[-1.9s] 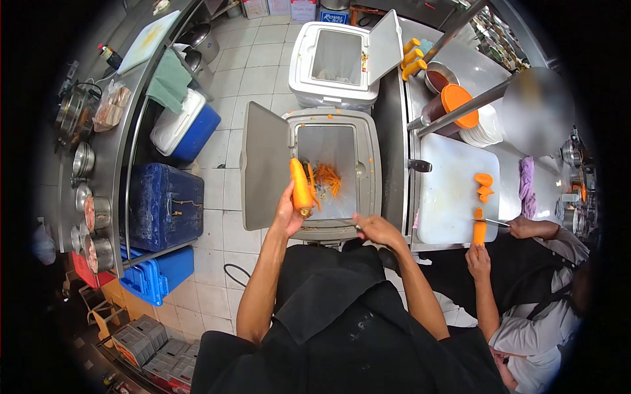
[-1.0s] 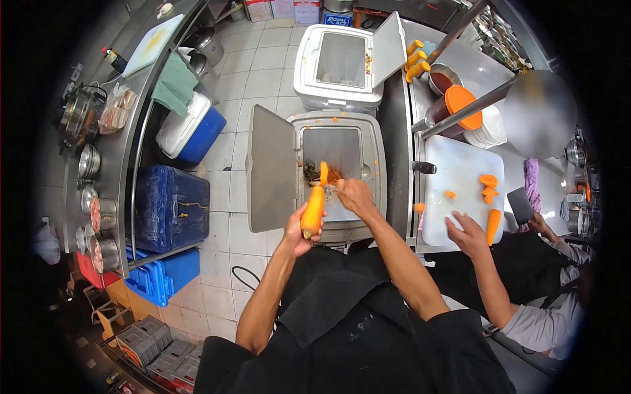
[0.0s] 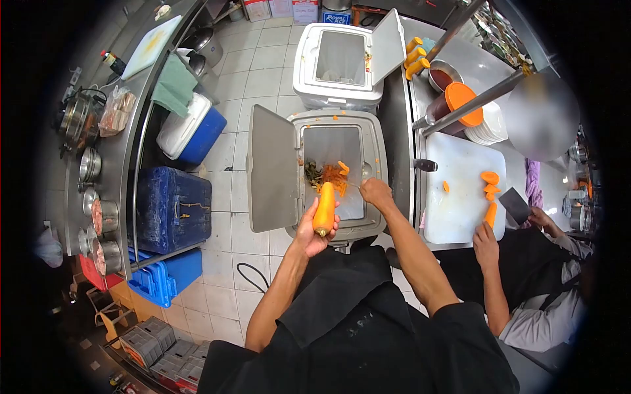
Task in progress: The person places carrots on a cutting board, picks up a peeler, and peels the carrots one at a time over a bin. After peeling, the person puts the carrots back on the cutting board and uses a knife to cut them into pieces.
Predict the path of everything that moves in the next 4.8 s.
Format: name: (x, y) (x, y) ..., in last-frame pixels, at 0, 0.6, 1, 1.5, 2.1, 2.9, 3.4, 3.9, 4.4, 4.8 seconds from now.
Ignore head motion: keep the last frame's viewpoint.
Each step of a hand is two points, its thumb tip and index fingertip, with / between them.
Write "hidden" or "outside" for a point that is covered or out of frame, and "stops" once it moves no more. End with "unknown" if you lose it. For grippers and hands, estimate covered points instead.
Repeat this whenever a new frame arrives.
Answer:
large whole carrot: (324, 209) (330, 211) (321, 208) (332, 213) (329, 211) (300, 210) (323, 213) (315, 195) (320, 192) (325, 200)
metal vegetable peeler: (353, 185) (338, 193) (346, 195) (347, 186) (335, 227) (307, 212) (347, 198) (345, 214) (334, 206) (333, 185)
left hand: (318, 199)/(340, 203) (323, 202)/(342, 207) (314, 200)/(329, 203) (322, 205)/(339, 209) (322, 205)/(339, 208) (293, 201)/(308, 204) (314, 204)/(331, 206) (308, 186)/(324, 186) (311, 183)/(327, 186) (315, 191)/(333, 193)
right hand: (362, 181)/(368, 188) (349, 193)/(357, 199) (361, 195)/(364, 203) (360, 183)/(366, 192) (348, 219)/(359, 225) (318, 204)/(329, 213) (358, 194)/(365, 206) (356, 209)/(371, 231) (348, 194)/(357, 210) (346, 179)/(355, 190)

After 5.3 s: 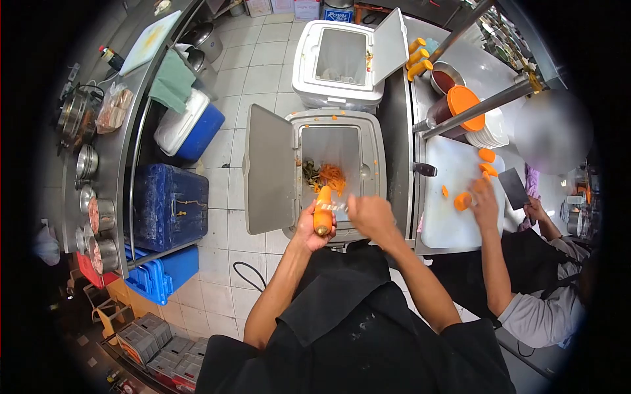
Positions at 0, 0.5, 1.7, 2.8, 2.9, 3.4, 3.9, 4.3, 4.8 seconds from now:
large whole carrot: (323, 211) (332, 216) (324, 212) (327, 218) (330, 225) (309, 221) (318, 212) (323, 208) (327, 206)
metal vegetable peeler: (336, 207) (352, 184) (332, 224) (333, 226) (341, 202) (358, 193) (354, 210) (353, 203) (334, 225)
left hand: (315, 199)/(334, 202) (324, 205)/(344, 210) (314, 203)/(332, 207) (320, 210)/(335, 216) (323, 214)/(340, 222) (302, 212)/(317, 215) (311, 202)/(327, 207) (314, 200)/(328, 207) (317, 199)/(335, 204)
right hand: (351, 197)/(361, 213) (362, 181)/(366, 187) (349, 217)/(358, 223) (350, 220)/(357, 225) (354, 204)/(359, 209) (358, 199)/(362, 207) (354, 212)/(361, 220) (361, 210)/(359, 219) (350, 215)/(359, 229)

